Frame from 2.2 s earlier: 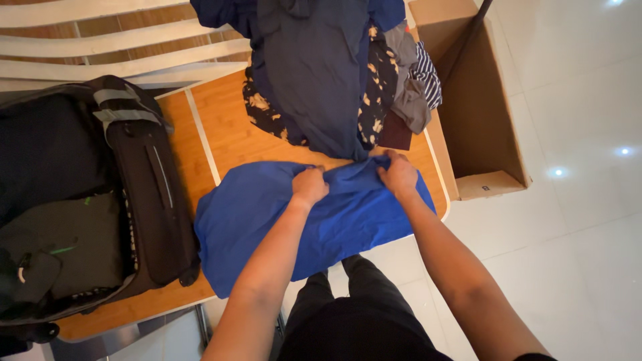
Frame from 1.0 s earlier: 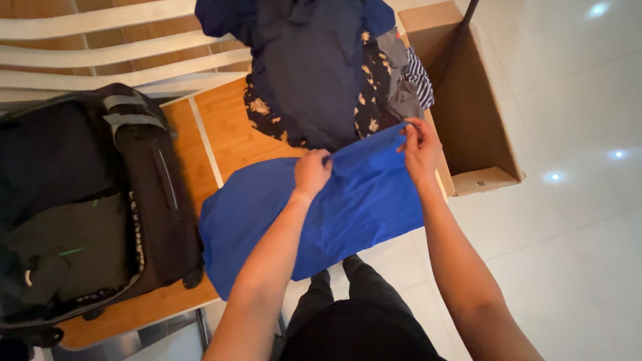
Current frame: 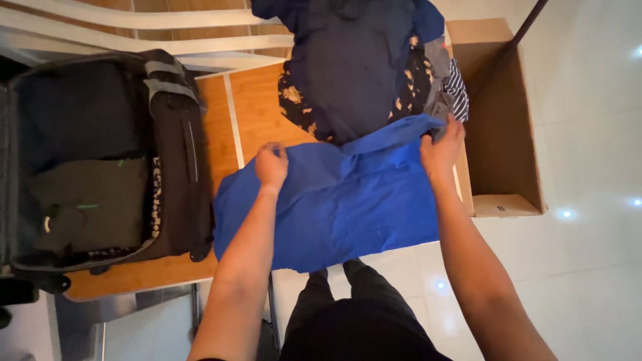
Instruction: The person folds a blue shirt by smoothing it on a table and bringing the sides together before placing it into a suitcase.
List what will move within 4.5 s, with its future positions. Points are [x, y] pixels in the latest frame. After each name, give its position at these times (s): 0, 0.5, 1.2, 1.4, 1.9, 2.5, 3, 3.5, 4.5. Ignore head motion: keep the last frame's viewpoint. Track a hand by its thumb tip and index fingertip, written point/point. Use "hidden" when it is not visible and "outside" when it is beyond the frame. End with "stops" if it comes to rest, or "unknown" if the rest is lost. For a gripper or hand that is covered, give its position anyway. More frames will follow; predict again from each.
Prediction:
blue shirt: [329, 201] [319, 199] [315, 200] [316, 203] [320, 207] [306, 196] [316, 185] [328, 189] [340, 183]
left hand: [281, 146]/[278, 145] [270, 158]/[269, 150] [256, 168]/[256, 169] [260, 200]/[259, 200] [285, 175]/[270, 174] [243, 144]/[239, 140] [284, 179]/[281, 170] [344, 165]/[340, 155] [375, 211]/[370, 195]
right hand: [427, 136]/[449, 114] [342, 147]/[338, 139] [348, 155]/[343, 151] [353, 164]/[348, 160] [341, 167]/[338, 150] [325, 131]/[324, 126] [358, 164]/[359, 152] [415, 142]/[427, 141] [447, 162]/[453, 159]

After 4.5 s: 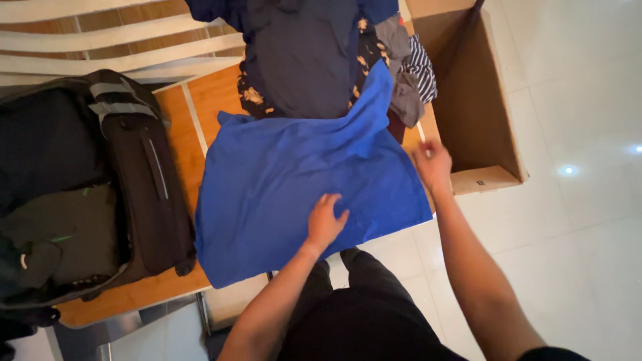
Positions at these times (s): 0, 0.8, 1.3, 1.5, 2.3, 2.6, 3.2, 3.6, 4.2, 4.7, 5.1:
blue shirt: [307, 187] [310, 189] [307, 188] [306, 186] [305, 186] [305, 185] [306, 186] [306, 181] [306, 186] [294, 178] [293, 176]
left hand: [346, 210]/[339, 195] [346, 251]/[349, 246] [351, 253]/[351, 246] [344, 228]/[344, 229] [348, 232]/[360, 237] [353, 237]/[363, 243] [355, 230]/[351, 226] [336, 195]/[334, 195] [310, 218]/[307, 215] [265, 243]/[262, 240] [246, 251]/[241, 245]
right hand: [416, 149]/[422, 145] [428, 204]/[433, 205] [418, 220]/[433, 208] [409, 219]/[421, 205] [414, 209]/[412, 204] [417, 205]/[416, 200] [420, 184]/[416, 177] [411, 164]/[407, 153] [369, 196]/[365, 192] [312, 239]/[313, 242] [288, 264]/[298, 259]

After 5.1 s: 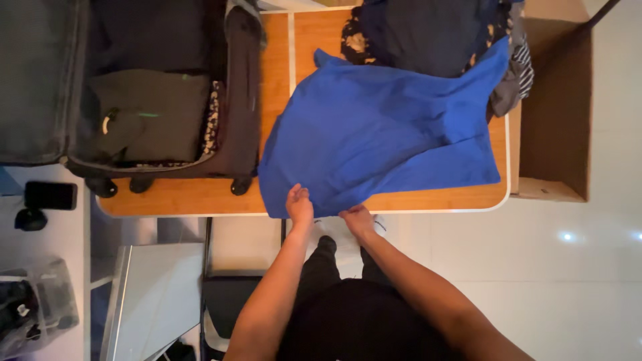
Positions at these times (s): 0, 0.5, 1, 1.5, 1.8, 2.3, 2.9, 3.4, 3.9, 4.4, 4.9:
blue shirt: [379, 130] [379, 133] [378, 128] [378, 132] [380, 127] [388, 126] [389, 123] [382, 124] [382, 129] [374, 142] [369, 140]
left hand: [305, 189]/[300, 183] [298, 200]/[286, 197] [303, 212]/[290, 215] [292, 216]/[292, 222] [295, 184]/[295, 202] [273, 143]/[277, 144] [295, 147]/[298, 150] [289, 172]/[290, 175] [267, 174]/[270, 179] [272, 207]/[262, 208] [273, 141]/[272, 140]
right hand: [342, 214]/[350, 213] [346, 212]/[352, 215] [344, 205]/[352, 207] [343, 196]/[350, 198] [341, 176]/[346, 173] [349, 138]/[348, 133] [343, 136]/[340, 138] [331, 168]/[332, 161] [338, 182]/[336, 176] [321, 177]/[323, 175] [295, 100]/[294, 96]

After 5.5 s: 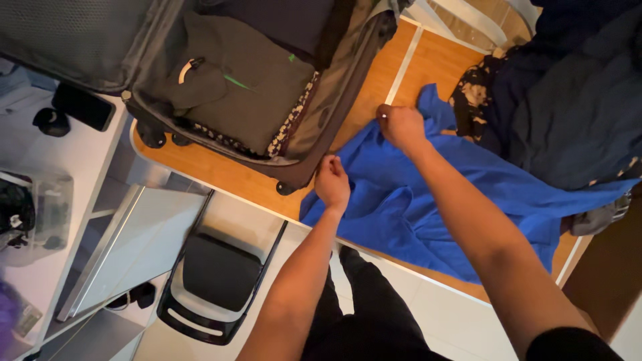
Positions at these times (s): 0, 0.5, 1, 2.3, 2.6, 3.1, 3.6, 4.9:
blue shirt: [441, 203] [440, 204] [447, 199] [449, 208] [450, 209] [447, 208] [462, 212] [474, 219]
left hand: [339, 159]/[337, 160] [341, 182]/[333, 175] [354, 162]/[350, 171] [329, 161]/[343, 180] [345, 187]/[333, 188] [346, 185]/[332, 191] [373, 210]/[369, 202] [431, 251]/[434, 241]
right hand: [382, 119]/[380, 115] [381, 161]/[375, 141] [412, 180]/[414, 173] [381, 219]/[381, 210] [377, 236]/[370, 227] [383, 243]/[371, 233] [413, 241]/[417, 230] [521, 260]/[524, 259]

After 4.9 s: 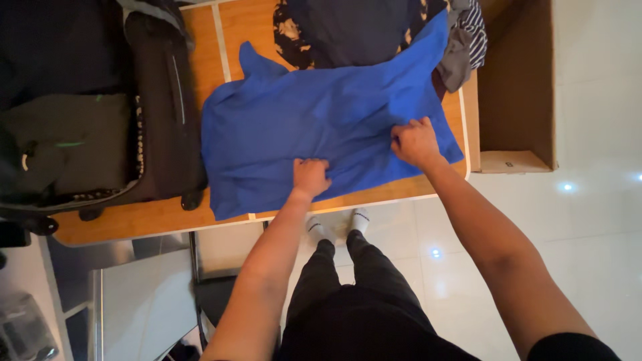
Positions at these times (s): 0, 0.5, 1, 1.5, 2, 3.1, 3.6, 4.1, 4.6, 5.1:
blue shirt: [329, 132] [335, 134] [336, 135] [335, 136] [334, 129] [353, 117] [365, 106] [359, 112] [339, 142] [339, 142]
left hand: [328, 179]/[327, 170] [315, 167]/[312, 159] [363, 187]/[356, 171] [410, 175]/[410, 165] [411, 166]/[411, 160] [439, 130]/[446, 125] [458, 109]/[456, 108] [468, 109]/[480, 102] [376, 197]/[376, 194] [316, 211]/[317, 210]
right hand: [396, 142]/[398, 140] [425, 140]/[423, 128] [455, 134]/[463, 128] [448, 158]/[446, 146] [450, 150]/[450, 151] [463, 170]/[461, 167] [470, 164]/[469, 166] [473, 166]/[471, 161] [402, 181]/[410, 184] [359, 203]/[366, 204]

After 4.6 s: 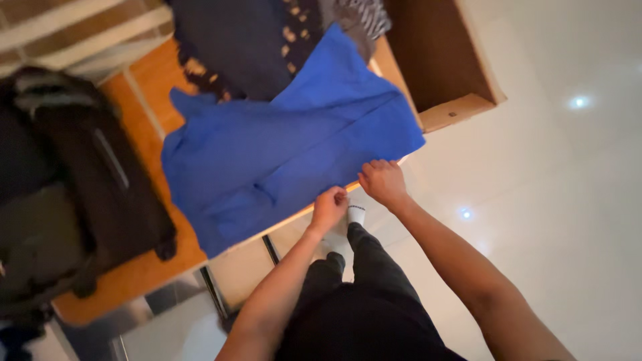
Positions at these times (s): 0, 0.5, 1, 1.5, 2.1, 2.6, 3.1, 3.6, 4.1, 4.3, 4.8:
blue shirt: [289, 150] [289, 150] [289, 150] [289, 150] [289, 150] [299, 157] [292, 155] [285, 154] [282, 145] [286, 141] [284, 134]
left hand: [345, 197]/[344, 193] [299, 226]/[300, 224] [258, 230]/[262, 230] [244, 229]/[247, 226] [244, 223]/[246, 220] [247, 221]/[246, 219] [244, 225]/[243, 225] [234, 235]/[235, 236] [231, 239]/[238, 247] [234, 237]/[234, 240] [228, 221]/[232, 227]
right hand: [361, 175]/[368, 175] [328, 209]/[335, 208] [302, 223]/[309, 222] [291, 221]/[298, 220] [287, 214]/[294, 213] [287, 203]/[294, 191] [284, 201]/[286, 203] [283, 201]/[283, 206] [278, 213]/[289, 220] [271, 218]/[279, 221] [255, 194]/[261, 192]

